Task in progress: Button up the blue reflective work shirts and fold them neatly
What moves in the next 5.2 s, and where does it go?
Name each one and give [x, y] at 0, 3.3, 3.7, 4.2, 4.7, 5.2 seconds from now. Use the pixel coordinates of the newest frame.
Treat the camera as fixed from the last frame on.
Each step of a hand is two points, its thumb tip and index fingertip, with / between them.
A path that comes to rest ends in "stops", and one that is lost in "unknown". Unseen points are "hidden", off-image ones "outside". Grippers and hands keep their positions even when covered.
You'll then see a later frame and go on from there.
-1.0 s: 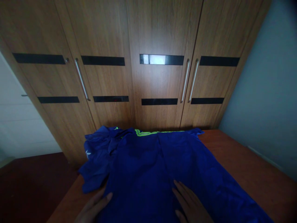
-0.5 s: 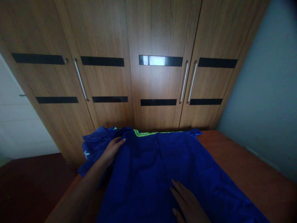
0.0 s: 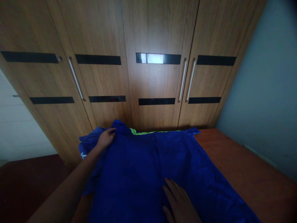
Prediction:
blue reflective work shirt: [158, 173] [165, 170] [161, 162] [171, 172] [177, 180] [178, 179]
left hand: [117, 133]/[118, 129] [113, 158]/[113, 161] [119, 154]/[117, 151] [117, 187]/[118, 179] [122, 188]/[125, 182] [129, 170]/[130, 166]
right hand: [167, 208]/[162, 189] [235, 153]/[228, 148] [209, 153]/[208, 152] [233, 176]/[232, 176] unknown

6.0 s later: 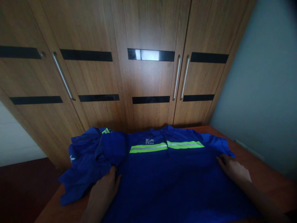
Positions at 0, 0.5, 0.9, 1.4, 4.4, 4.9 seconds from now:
blue reflective work shirt: [172, 177] [172, 175] [172, 175] [172, 175] [175, 170] hidden
left hand: [118, 175]/[116, 175] [141, 191]/[144, 173] [140, 194]/[147, 173] [180, 217]/[186, 204] [142, 174]/[147, 163] [142, 174]/[147, 163]
right hand: [218, 158]/[220, 161] [203, 163]/[201, 158] [206, 168]/[206, 158] [191, 205]/[185, 183] [228, 141]/[227, 142] unknown

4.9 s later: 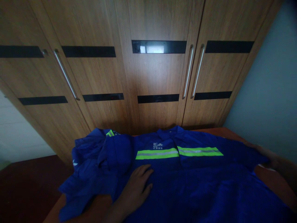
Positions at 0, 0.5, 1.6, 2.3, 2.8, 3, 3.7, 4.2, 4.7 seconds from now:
left hand: [149, 185]/[156, 172] [150, 184]/[156, 172] [141, 170]/[146, 168] [115, 147]/[117, 151] [134, 152]/[140, 146] [156, 169]/[157, 157] [153, 176]/[150, 162] [154, 155]/[149, 146] [154, 154]/[149, 145]

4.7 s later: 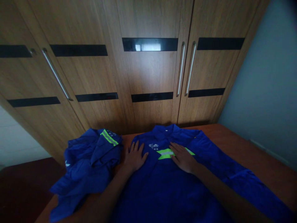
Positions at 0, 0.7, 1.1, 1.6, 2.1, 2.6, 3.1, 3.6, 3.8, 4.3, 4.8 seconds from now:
blue reflective work shirt: [177, 180] [177, 180] [177, 179] [178, 175] [176, 173] [176, 173] [182, 185] [191, 202] [187, 195] [182, 185] [183, 183]
left hand: [148, 153]/[143, 144] [152, 158]/[150, 149] [153, 154]/[150, 146] [168, 146]/[165, 140] [147, 134]/[146, 132] [145, 132]/[147, 132] [144, 143]/[149, 142] unknown
right hand: [173, 156]/[170, 147] [163, 149]/[159, 142] [169, 141]/[166, 138] [171, 140]/[168, 137] [181, 131]/[180, 129] [184, 128]/[181, 128] [208, 134]/[204, 132] [241, 221]/[228, 208] [231, 201]/[218, 192] [224, 185]/[213, 181] [200, 165]/[193, 157]

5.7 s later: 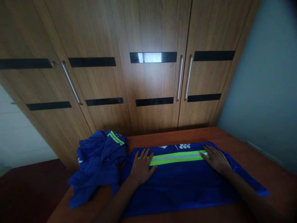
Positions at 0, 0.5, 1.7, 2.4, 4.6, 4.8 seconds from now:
blue reflective work shirt: [183, 178] [183, 178] [184, 178] [190, 175] [169, 183] [158, 184]
left hand: [157, 166]/[154, 153] [154, 168]/[150, 155] [202, 192]/[194, 172] [194, 170]/[183, 152] [144, 198]/[151, 182] [137, 179]/[143, 171]
right hand: [202, 155]/[203, 147] [207, 155]/[206, 147] [225, 150]/[226, 157] [216, 136]/[206, 128] [173, 138]/[171, 134] [142, 155]/[145, 145]

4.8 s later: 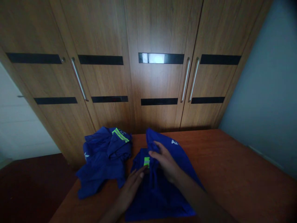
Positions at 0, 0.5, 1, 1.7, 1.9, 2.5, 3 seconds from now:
blue reflective work shirt: [165, 180] [159, 178] [161, 180] [162, 179] [162, 179] [162, 179] [165, 173]
left hand: [143, 174]/[148, 167] [142, 170]/[143, 164] [138, 176]/[141, 169] [156, 169]/[156, 155] [157, 169]/[155, 155] [154, 181]/[155, 165] [161, 190]/[161, 170]
right hand: [150, 151]/[152, 143] [157, 168]/[155, 156] [165, 185]/[162, 170] [166, 160]/[166, 149] [166, 161]/[165, 151] [170, 183]/[170, 169] [179, 183]/[176, 169]

